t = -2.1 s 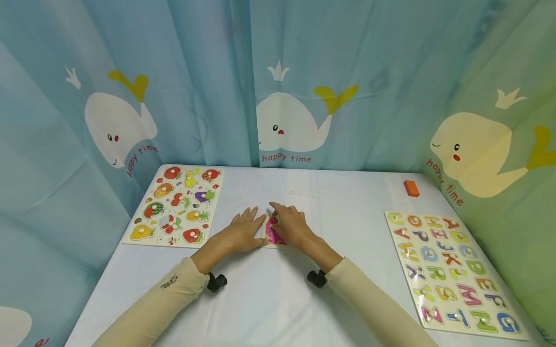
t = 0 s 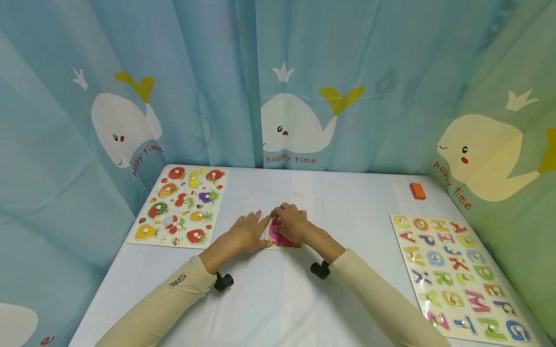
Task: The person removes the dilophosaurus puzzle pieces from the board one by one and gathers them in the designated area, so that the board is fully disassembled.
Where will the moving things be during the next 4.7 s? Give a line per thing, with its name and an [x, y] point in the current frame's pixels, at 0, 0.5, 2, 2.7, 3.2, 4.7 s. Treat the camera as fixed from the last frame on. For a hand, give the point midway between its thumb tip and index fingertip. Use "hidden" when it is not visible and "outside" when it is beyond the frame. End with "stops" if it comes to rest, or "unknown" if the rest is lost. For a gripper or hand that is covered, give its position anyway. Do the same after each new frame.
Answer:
pink dinosaur head puzzle piece: [275, 221] [276, 220] [315, 208] [334, 217] stops
right hand: [281, 224] [283, 224] [325, 207] [345, 214] [343, 214] [293, 222]

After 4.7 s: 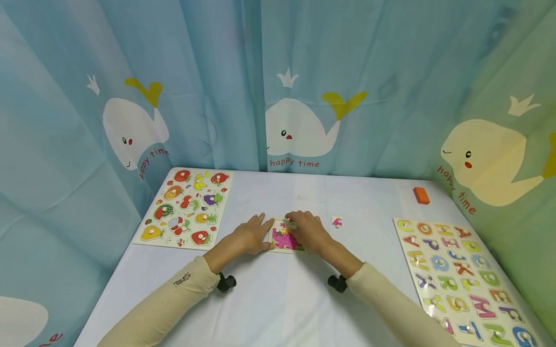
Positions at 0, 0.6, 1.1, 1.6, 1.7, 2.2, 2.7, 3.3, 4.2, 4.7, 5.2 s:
white puzzle piece with pink tip: [287, 225] [287, 225] [287, 224] [287, 224] [287, 224] [288, 225] [287, 225] [289, 225] [290, 224] [301, 214] [353, 223]
right hand: [297, 225] [297, 224] [296, 224] [296, 225] [296, 226] [297, 227] [297, 225] [300, 222] [301, 223] [316, 212] [366, 220]

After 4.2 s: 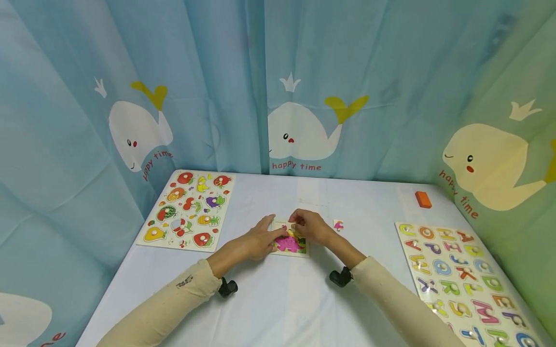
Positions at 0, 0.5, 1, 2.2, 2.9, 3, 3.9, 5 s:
white puzzle piece with pink tip: [292, 227] [302, 216] [355, 226] [359, 227] stops
right hand: [303, 225] [318, 214] [368, 223] [319, 222] [309, 228] stops

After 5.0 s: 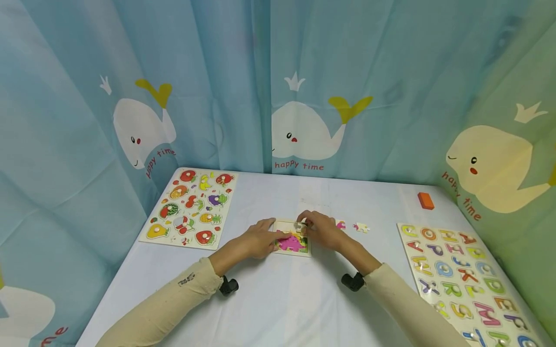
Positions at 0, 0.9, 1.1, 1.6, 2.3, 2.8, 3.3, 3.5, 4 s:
green and white corner puzzle piece: [301, 226] [369, 223] [378, 227] [380, 229] stops
right hand: [311, 226] [382, 219] [390, 224] [393, 228] [359, 219] [305, 228] [293, 234] stops

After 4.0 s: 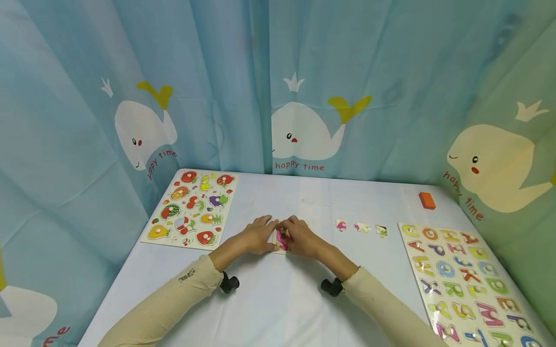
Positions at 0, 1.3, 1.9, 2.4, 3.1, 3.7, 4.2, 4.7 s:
magenta dinosaur neck puzzle piece: [282, 234] [289, 227] [339, 237] stops
right hand: [292, 235] [305, 222] [353, 233] [351, 237] [325, 231] [300, 233] stops

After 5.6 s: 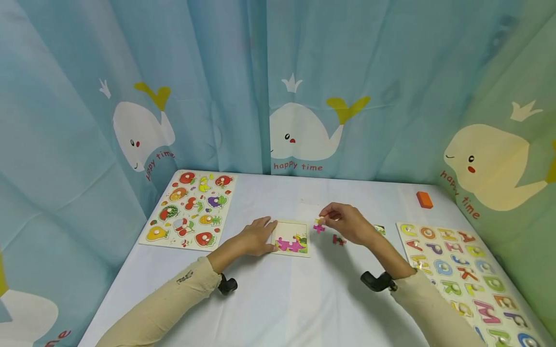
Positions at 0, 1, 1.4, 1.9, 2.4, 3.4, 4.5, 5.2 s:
pink and yellow cross-shaped puzzle piece: [319, 227] [362, 244] stops
yellow and green puzzle piece: [301, 238] [301, 238] [301, 238] [301, 238] [300, 237] [301, 236] [329, 227] [381, 248]
right hand: [333, 221] [374, 239] [372, 237] [332, 230] [310, 239] [310, 239] [343, 226] [393, 246]

